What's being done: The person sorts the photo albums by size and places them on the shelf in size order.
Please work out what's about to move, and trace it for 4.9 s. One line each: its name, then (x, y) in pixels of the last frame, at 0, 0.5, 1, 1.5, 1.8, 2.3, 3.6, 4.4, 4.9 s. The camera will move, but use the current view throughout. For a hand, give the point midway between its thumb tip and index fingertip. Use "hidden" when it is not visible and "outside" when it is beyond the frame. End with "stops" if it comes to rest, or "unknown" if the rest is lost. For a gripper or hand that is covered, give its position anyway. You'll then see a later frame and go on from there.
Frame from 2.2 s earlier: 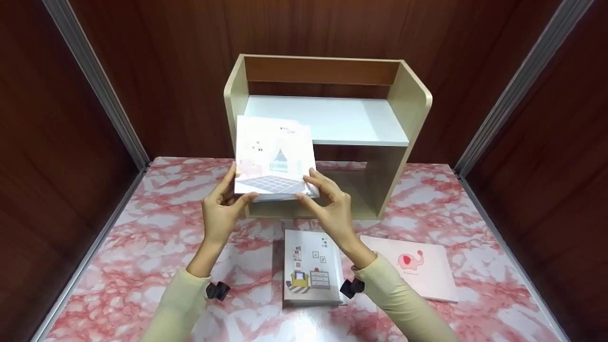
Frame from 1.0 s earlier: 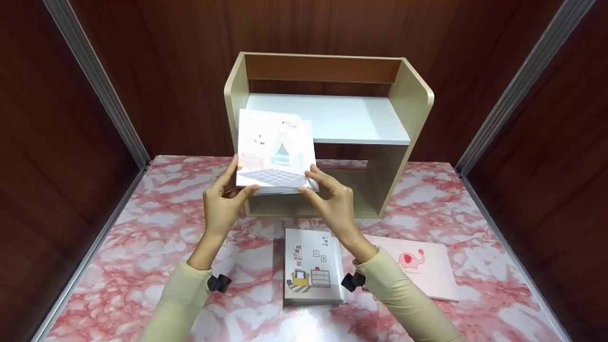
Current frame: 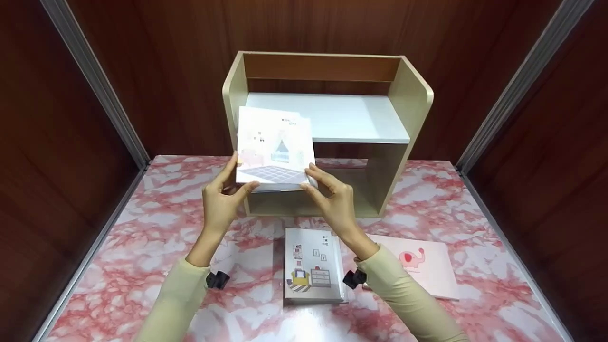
left hand: (252, 166) (251, 164) (251, 160) (249, 158) (248, 158) (251, 156) (250, 153) stops
right hand: (310, 175) (311, 174) (311, 172) (310, 170) (310, 169) (312, 167) (311, 164) (310, 161) (311, 159)

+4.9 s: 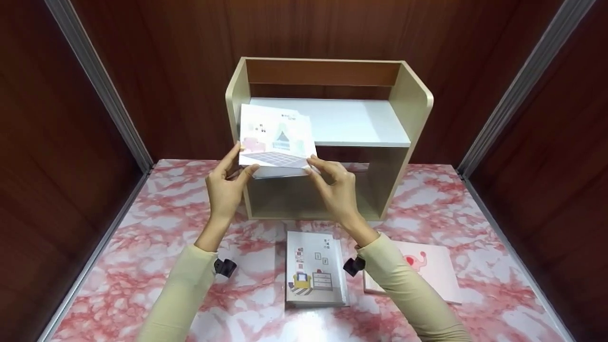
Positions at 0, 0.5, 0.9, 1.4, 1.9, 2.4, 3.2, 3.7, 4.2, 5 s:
right hand: (313, 162) (313, 162) (313, 162) (312, 160) (312, 159) (313, 157) (312, 153) stops

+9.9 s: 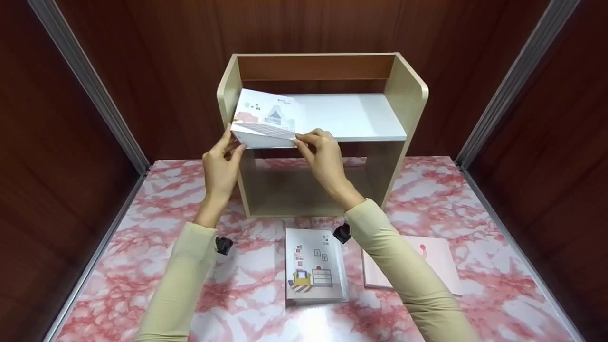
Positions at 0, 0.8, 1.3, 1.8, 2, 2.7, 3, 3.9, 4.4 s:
left hand: (242, 131) (241, 131) (244, 135) (245, 142) (245, 145) (248, 154) (251, 158) (257, 165) (258, 169)
right hand: (298, 136) (299, 136) (299, 138) (303, 143) (305, 147) (309, 155) (311, 159) (314, 166) (314, 168)

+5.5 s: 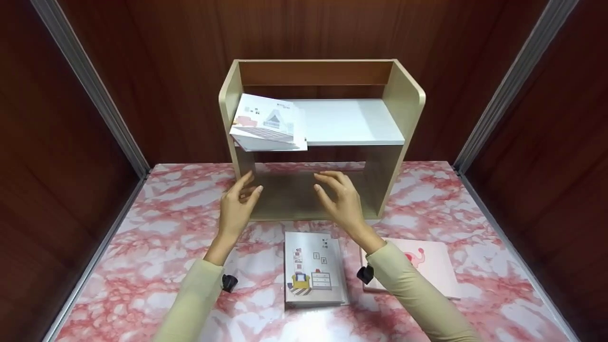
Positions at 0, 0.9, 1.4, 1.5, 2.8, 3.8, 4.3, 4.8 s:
left hand: (262, 176) (263, 181) (265, 183) (266, 184) (269, 190) (270, 198) (271, 202) (273, 205)
right hand: (319, 178) (323, 182) (324, 185) (325, 186) (332, 193) (335, 199) (336, 202) (337, 207)

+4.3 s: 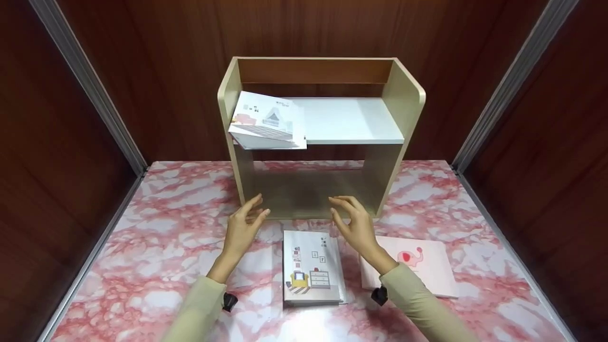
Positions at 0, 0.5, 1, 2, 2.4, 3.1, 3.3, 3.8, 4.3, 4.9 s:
left hand: (270, 200) (271, 204) (273, 207) (274, 214) (275, 218) (277, 224) (277, 225) (276, 229) (277, 233) (281, 238)
right hand: (335, 201) (336, 206) (336, 210) (337, 217) (338, 222) (335, 228) (335, 229) (336, 233) (335, 237) (334, 243)

